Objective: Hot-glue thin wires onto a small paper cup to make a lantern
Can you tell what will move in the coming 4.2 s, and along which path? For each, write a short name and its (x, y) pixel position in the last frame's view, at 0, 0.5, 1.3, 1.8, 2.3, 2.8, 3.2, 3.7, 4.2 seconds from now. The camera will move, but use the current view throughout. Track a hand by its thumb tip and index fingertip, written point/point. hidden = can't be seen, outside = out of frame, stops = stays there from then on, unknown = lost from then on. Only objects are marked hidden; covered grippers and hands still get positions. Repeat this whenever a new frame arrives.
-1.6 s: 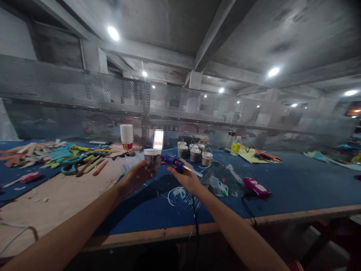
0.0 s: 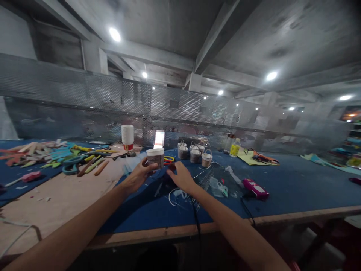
small paper cup wrapped in brown: (155, 158) (157, 159) (160, 161) (161, 163) (162, 163) (163, 164) (162, 164) (160, 164) (158, 164)
left hand: (159, 163)/(157, 157) (161, 165)/(158, 157) (161, 166)/(163, 160) (160, 167)/(165, 161) (161, 167)/(166, 163) (160, 166)/(166, 164) (162, 166)/(169, 164) (165, 168)/(168, 166) (162, 165)/(166, 162)
right hand: (167, 170)/(169, 167) (165, 163)/(167, 164) (172, 158)/(173, 160) (171, 158)/(172, 160) (172, 158)/(173, 161) (173, 158)/(173, 161) (168, 160)/(169, 163) (167, 161)/(169, 164) (168, 163)/(170, 164)

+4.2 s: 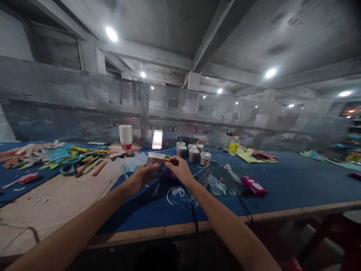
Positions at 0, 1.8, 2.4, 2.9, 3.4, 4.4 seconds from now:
small paper cup wrapped in brown: (155, 163) (142, 177) (147, 180) stops
translucent plastic bag: (134, 162) (148, 159) stops
left hand: (159, 164)/(164, 161) (146, 182)/(140, 175) (120, 171)/(118, 166) (128, 154)/(123, 150) unknown
right hand: (166, 163)/(168, 163) (179, 158)/(174, 161) (176, 161)/(172, 163) (175, 161)/(171, 163) (178, 157)/(173, 161) (177, 157)/(172, 161)

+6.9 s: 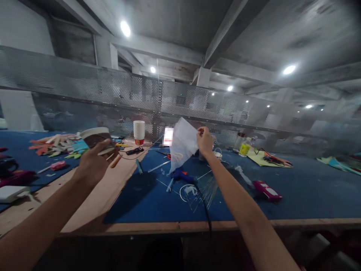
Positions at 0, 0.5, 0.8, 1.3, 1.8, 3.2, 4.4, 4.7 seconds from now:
small paper cup wrapped in brown: hidden (92, 138) (123, 144) (162, 150) (167, 159) (153, 153) (121, 146) (145, 145)
blue hot glue gun: (180, 175) (180, 175) (180, 175) (180, 175) (179, 171) (195, 166) (213, 162) (212, 151)
translucent plastic bag: (183, 143) (233, 156) (238, 170) (238, 174) stops
right hand: (200, 133)/(198, 130) (251, 142)/(245, 141) (254, 152)/(249, 151) (182, 161)/(179, 160) (181, 165)/(179, 164) (188, 173)/(189, 170) (217, 170)/(214, 171) (212, 158)/(206, 160)

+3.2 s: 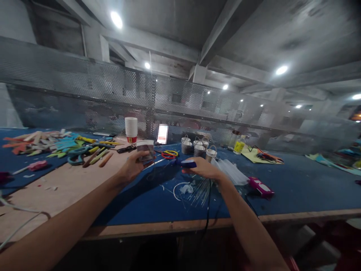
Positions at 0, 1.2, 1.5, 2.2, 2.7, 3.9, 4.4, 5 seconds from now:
small paper cup wrapped in brown: (146, 151) (110, 144) (136, 143) (155, 156) stops
blue hot glue gun: (189, 164) (208, 160) (207, 148) (182, 153) (176, 159) (174, 161) stops
left hand: (149, 154)/(151, 150) (113, 139)/(117, 139) (139, 147)/(141, 142) (161, 161)/(162, 159) (156, 159)/(161, 155) stops
right hand: (182, 171)/(184, 168) (212, 168)/(208, 169) (206, 155)/(201, 158) (175, 157)/(176, 158) (171, 165)/(172, 167) (169, 167)/(172, 170) (169, 167)/(172, 167) (170, 167)/(175, 170)

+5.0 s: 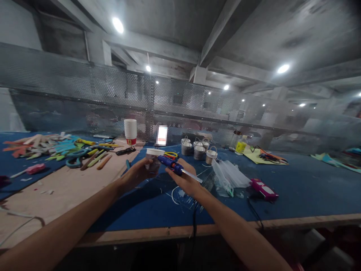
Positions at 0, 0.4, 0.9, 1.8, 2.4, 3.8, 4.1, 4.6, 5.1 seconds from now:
blue hot glue gun: (170, 163) (171, 163) (172, 163) (175, 163) (175, 162) (176, 162) (177, 162) (192, 163) (194, 170)
left hand: (154, 161)/(159, 160) (153, 161)/(158, 159) (152, 160)/(158, 157) (151, 158)/(159, 156) (150, 159)/(159, 156) (144, 156)/(157, 156) (144, 156)/(156, 153) (150, 160)/(155, 155) (154, 161)/(158, 156)
right hand: (167, 169)/(173, 172) (168, 169)/(173, 172) (169, 169)/(173, 170) (171, 166)/(174, 168) (171, 167)/(174, 169) (171, 166)/(171, 162) (171, 165)/(172, 161) (193, 168)/(196, 163) (197, 175)/(200, 169)

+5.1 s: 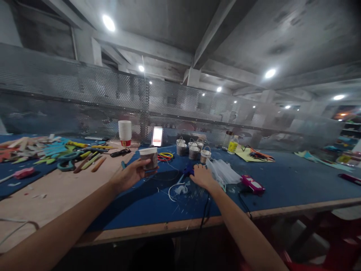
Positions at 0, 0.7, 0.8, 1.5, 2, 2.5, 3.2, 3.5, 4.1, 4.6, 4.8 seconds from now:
small paper cup wrapped in brown: (149, 159) (152, 158) (152, 158) (154, 161) stops
blue hot glue gun: (190, 169) (195, 174) stops
left hand: (150, 162)/(154, 157) (156, 166)/(157, 155) (156, 166)/(158, 156) (154, 164)/(161, 160) (154, 164)/(162, 160) (153, 165)/(163, 160) (153, 165)/(163, 162) (152, 165)/(163, 163) (155, 165)/(164, 161) (161, 166)/(165, 163) (161, 166)/(164, 163)
right hand: (192, 174)/(195, 169) (158, 166)/(161, 165) (158, 165)/(161, 165) (166, 157)/(167, 159) (166, 156)/(167, 159) (166, 156)/(167, 159) (165, 157)/(165, 160) (165, 157)/(165, 161) (165, 155)/(165, 160) (162, 159)/(165, 161) (162, 159)/(164, 162)

